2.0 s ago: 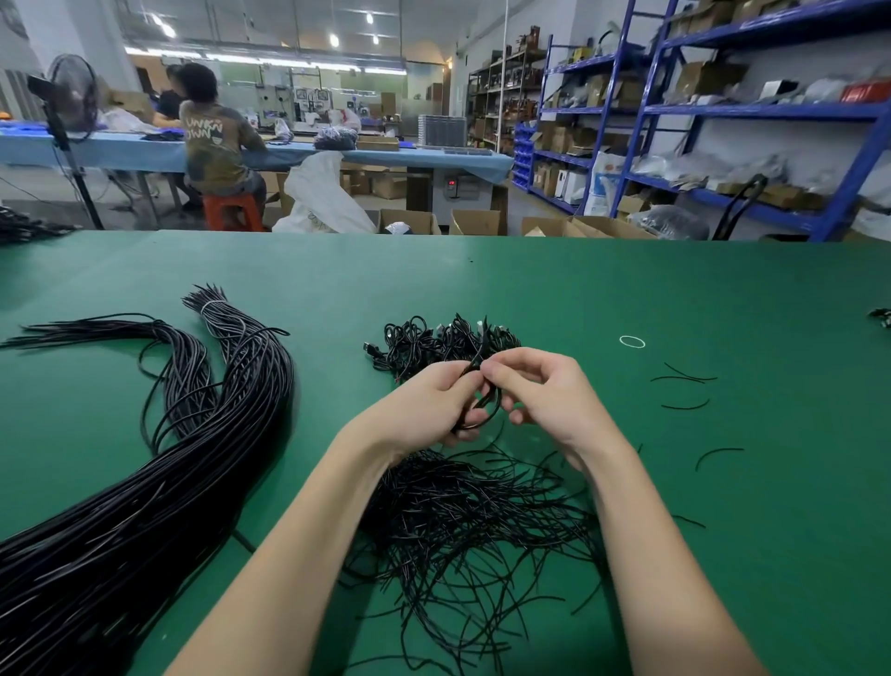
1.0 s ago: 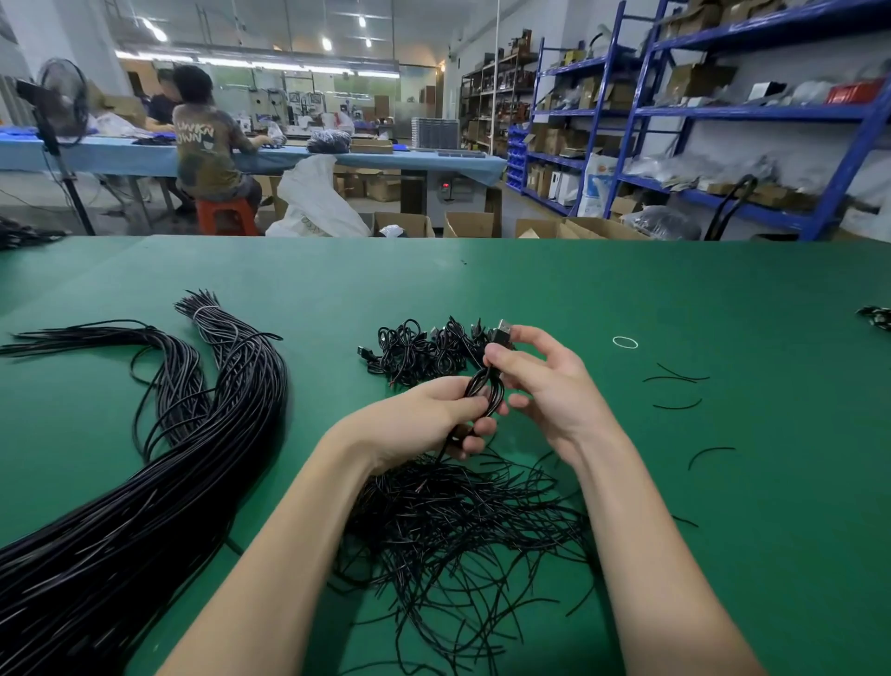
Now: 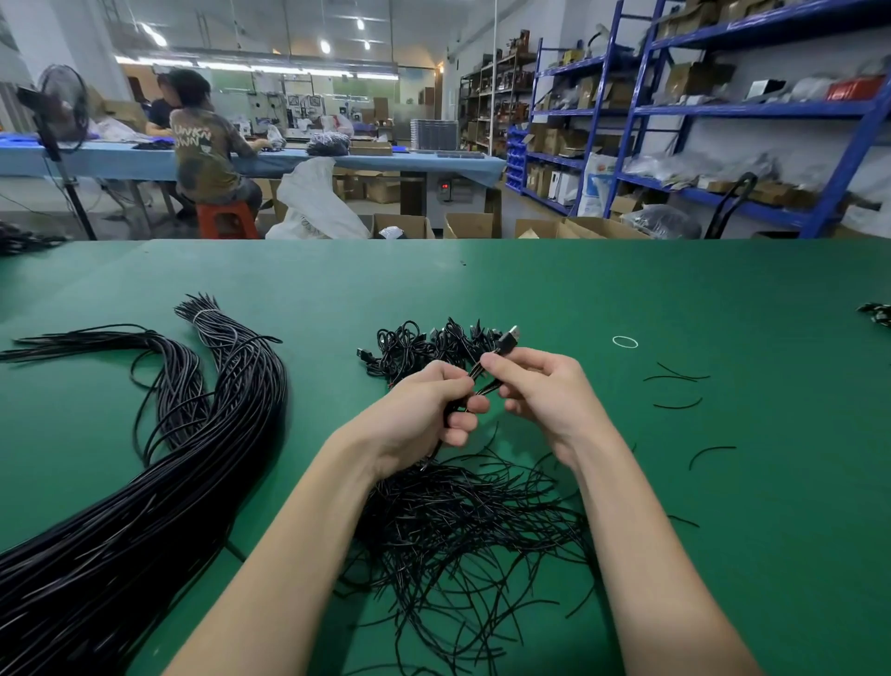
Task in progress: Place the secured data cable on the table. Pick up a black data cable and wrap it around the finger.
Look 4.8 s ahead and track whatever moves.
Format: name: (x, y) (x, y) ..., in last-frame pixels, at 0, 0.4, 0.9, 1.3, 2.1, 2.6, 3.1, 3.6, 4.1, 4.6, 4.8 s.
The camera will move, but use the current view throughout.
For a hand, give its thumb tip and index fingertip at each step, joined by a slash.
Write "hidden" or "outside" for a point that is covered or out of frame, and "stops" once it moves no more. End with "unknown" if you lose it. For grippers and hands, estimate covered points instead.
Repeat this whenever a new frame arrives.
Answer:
black USB data cable: (471, 390) (418, 374) (413, 378) (416, 380) (439, 368) (449, 368) (443, 365) (449, 366) (465, 388) (468, 375) (462, 375)
short black twist tie: hidden (439, 468) (472, 394) (468, 393) (439, 344) (457, 375) (456, 365) (464, 363) (467, 386) (468, 368) (464, 360)
left hand: (471, 382)/(465, 383) (418, 364)/(408, 361) (410, 372)/(406, 359) (413, 372)/(412, 359) (434, 364)/(435, 360) (433, 345)/(438, 368) (436, 347)/(441, 359) (450, 346)/(468, 353) (464, 373)/(479, 385) (465, 373)/(476, 383) (463, 358)/(470, 362)
right hand: (480, 356)/(485, 365) (432, 480)/(438, 467) (475, 388)/(478, 394) (471, 386)/(471, 390) (454, 353)/(453, 350) (461, 376)/(460, 380) (468, 369)/(453, 374) (474, 366)/(461, 372) (477, 386)/(466, 382) (475, 361)/(466, 363) (472, 357)/(463, 358)

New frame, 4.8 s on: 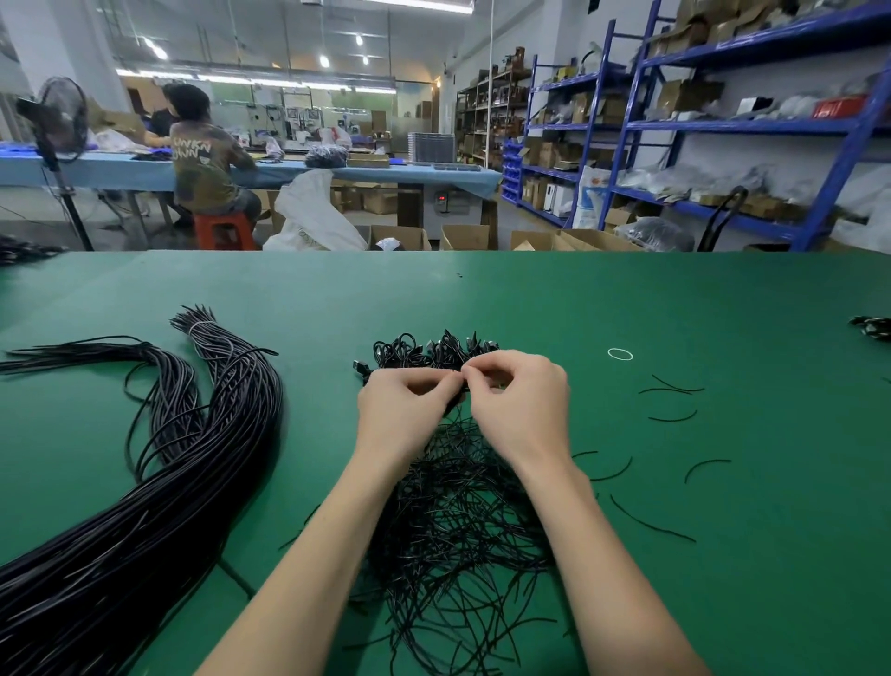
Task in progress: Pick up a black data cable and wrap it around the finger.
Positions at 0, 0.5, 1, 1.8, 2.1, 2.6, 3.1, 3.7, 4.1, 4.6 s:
black USB data cable: (459, 389) (452, 383) (450, 393) (455, 375) (452, 385) (449, 382) (455, 379) (475, 380) (454, 375) (456, 377)
short black twist tie: (461, 374) (461, 366) (457, 376) (457, 368) (457, 374) (453, 375) (458, 370) (479, 393) (456, 375) (462, 374)
left hand: (460, 372)/(467, 376) (463, 371)/(463, 378) (459, 384)/(459, 386) (458, 379)/(460, 364) (458, 383)/(461, 371) (456, 387)/(463, 379) (456, 382)/(464, 373) (478, 398)/(469, 376) (456, 383)/(457, 375) (464, 384)/(459, 369)
right hand: (469, 370)/(460, 372) (472, 373)/(467, 366) (464, 381)/(462, 382) (463, 371)/(456, 368) (468, 374)/(463, 373) (461, 376)/(456, 373) (460, 366)/(459, 362) (480, 386)/(475, 389) (462, 389)/(458, 370) (466, 369)/(464, 376)

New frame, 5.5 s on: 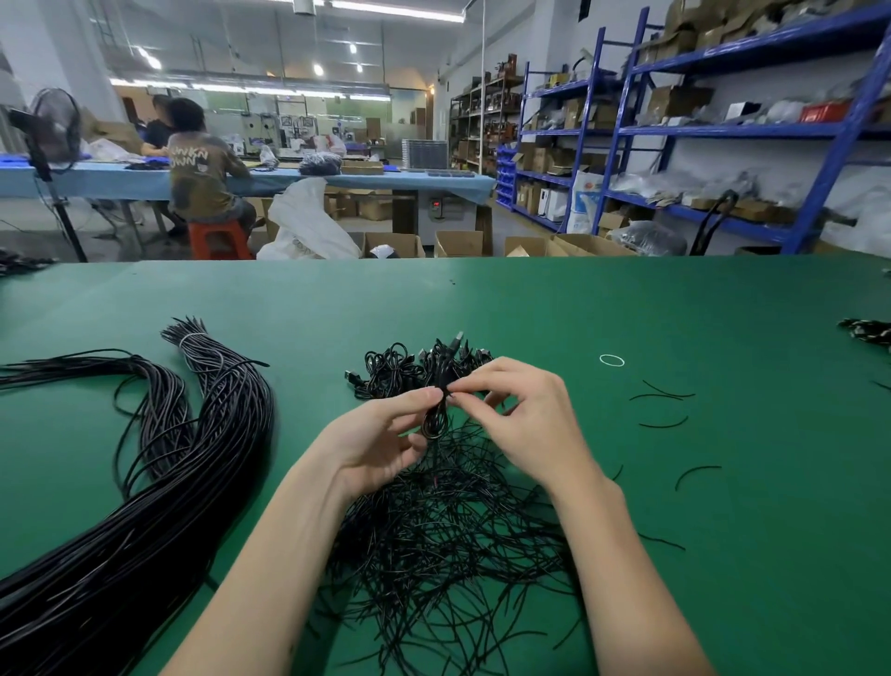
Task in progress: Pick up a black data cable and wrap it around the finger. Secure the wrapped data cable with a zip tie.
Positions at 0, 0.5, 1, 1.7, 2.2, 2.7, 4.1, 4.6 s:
black USB data cable: (440, 397) (437, 397) (434, 395) (430, 406) (428, 391) (419, 395) (434, 392) (411, 385)
short black twist tie: (445, 392) (444, 390) (442, 389) (439, 395) (434, 387) (423, 387) (436, 391) (412, 385)
left hand: (445, 402)/(448, 396) (445, 398)/(448, 397) (443, 400)/(441, 403) (439, 408)/(439, 409) (430, 396)/(435, 381) (424, 398)/(424, 398) (430, 402)/(438, 389) (408, 389)/(419, 379)
right hand: (450, 393)/(447, 389) (451, 396)/(449, 382) (446, 395)/(451, 380) (443, 405)/(445, 389) (432, 387)/(434, 397) (427, 387)/(429, 376) (438, 394)/(438, 387) (439, 389)/(430, 390)

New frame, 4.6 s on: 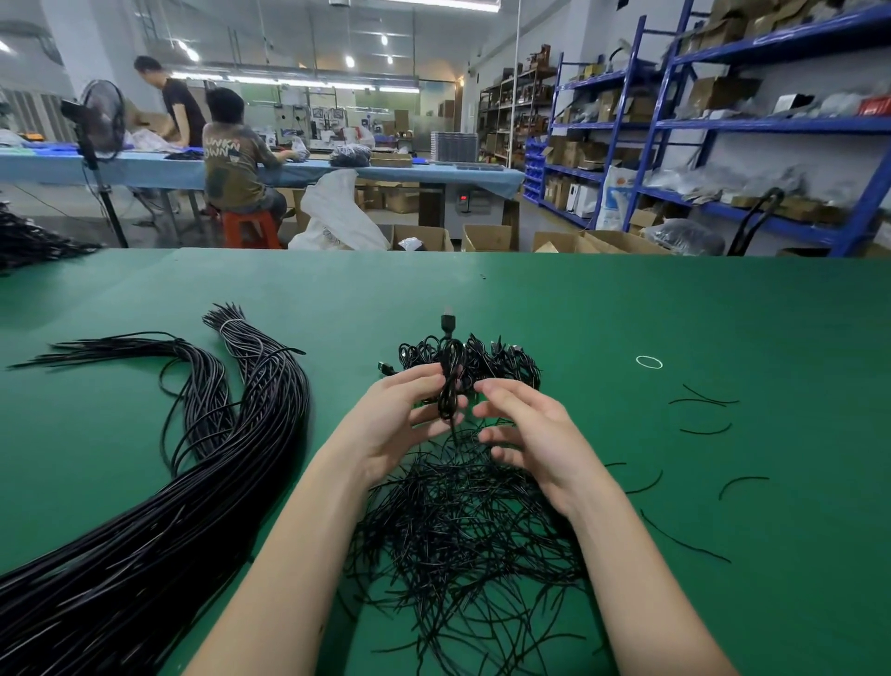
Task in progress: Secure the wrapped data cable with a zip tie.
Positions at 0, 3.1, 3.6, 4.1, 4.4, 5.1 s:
black USB data cable: hidden hidden (253, 432) (309, 304) (346, 229) (484, 393)
right hand: (479, 384)/(470, 384) (271, 451)/(263, 453) (260, 427)/(254, 427) (348, 285)/(325, 289) (409, 188)/(394, 195) (506, 400)/(499, 405)

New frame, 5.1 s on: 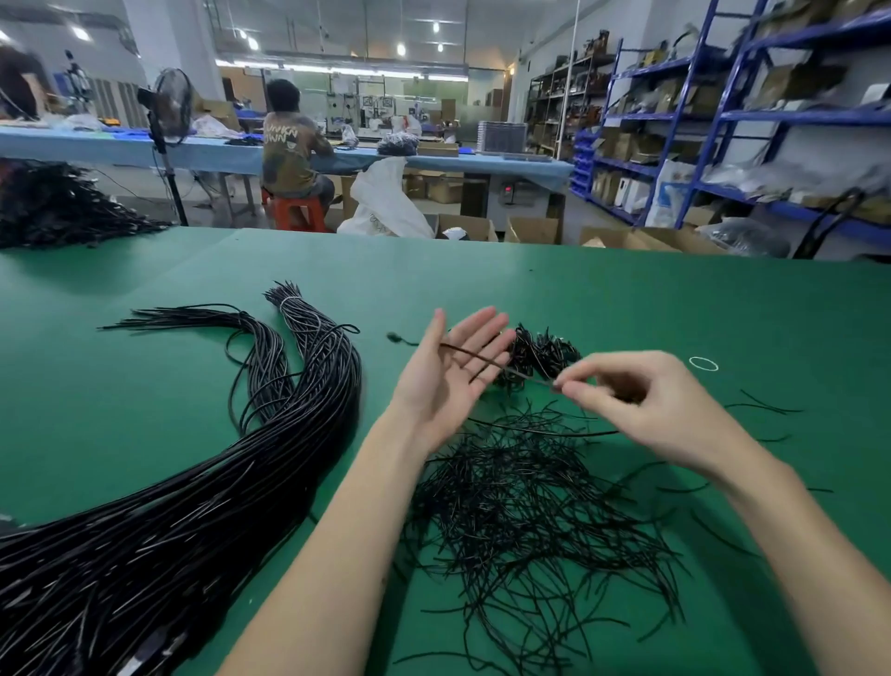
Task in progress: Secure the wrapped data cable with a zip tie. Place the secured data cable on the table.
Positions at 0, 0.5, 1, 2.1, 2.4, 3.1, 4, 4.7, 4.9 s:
black USB data cable: (536, 379) (499, 424) (480, 419) (471, 381) (478, 403) (454, 360) (471, 389) (476, 394) (478, 401)
left hand: (445, 312)/(496, 317) (415, 315)/(466, 306) (500, 326)/(555, 359) (466, 304)/(521, 342) (498, 337)/(543, 399) (430, 304)/(489, 315) (475, 338)/(519, 373) (506, 349)/(523, 352) (511, 366)/(527, 370)
right hand: (560, 386)/(553, 391) (544, 464)/(538, 470) (546, 372)/(559, 391) (499, 421)/(539, 417) (510, 377)/(533, 366) (492, 362)/(495, 401) (510, 350)/(494, 351) (492, 385)/(495, 387) (502, 401)/(504, 403)

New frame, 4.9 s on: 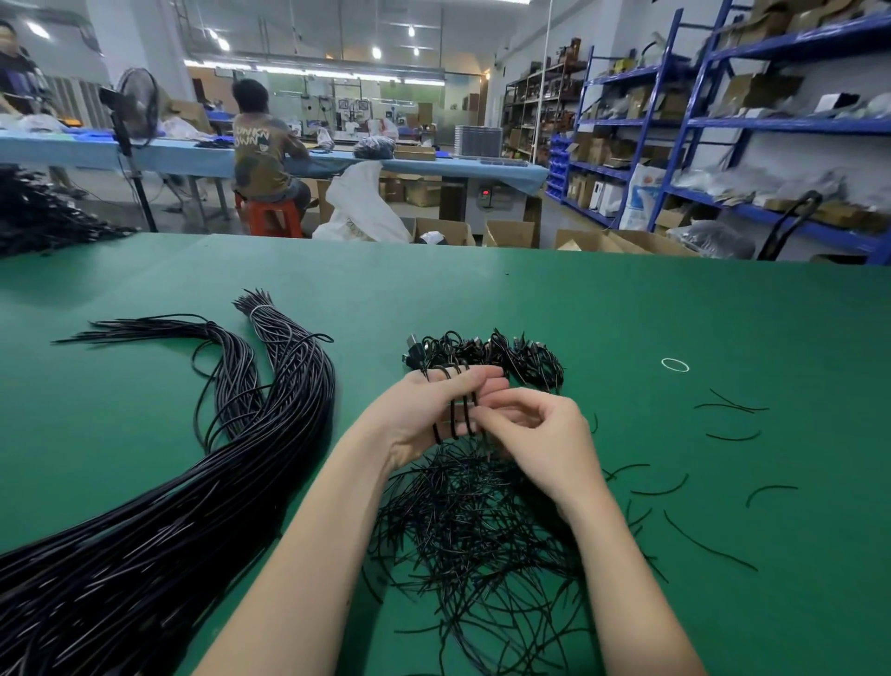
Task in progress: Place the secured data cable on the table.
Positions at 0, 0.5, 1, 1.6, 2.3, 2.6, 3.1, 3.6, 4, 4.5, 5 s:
black USB data cable: (454, 410) (483, 444) (491, 418) (479, 403) (482, 401) (471, 386) (450, 387) (446, 371) (496, 406) (493, 422) (490, 419)
left hand: (486, 373)/(502, 377) (527, 435)/(547, 430) (505, 389)/(510, 411) (475, 365)/(478, 387) (481, 366)/(518, 371) (458, 353)/(484, 360) (443, 343)/(460, 359) (459, 352)/(466, 375) (517, 427)/(519, 429) (507, 413)/(525, 431) (500, 408)/(493, 407)
right hand: (478, 410)/(480, 411) (460, 384)/(460, 390) (496, 360)/(501, 390) (490, 390)/(490, 377) (490, 387)/(492, 372) (477, 391)/(483, 420) (455, 430)/(457, 441) (498, 385)/(489, 398) (491, 389)/(496, 389) (496, 393)/(498, 403) (507, 386)/(510, 393)

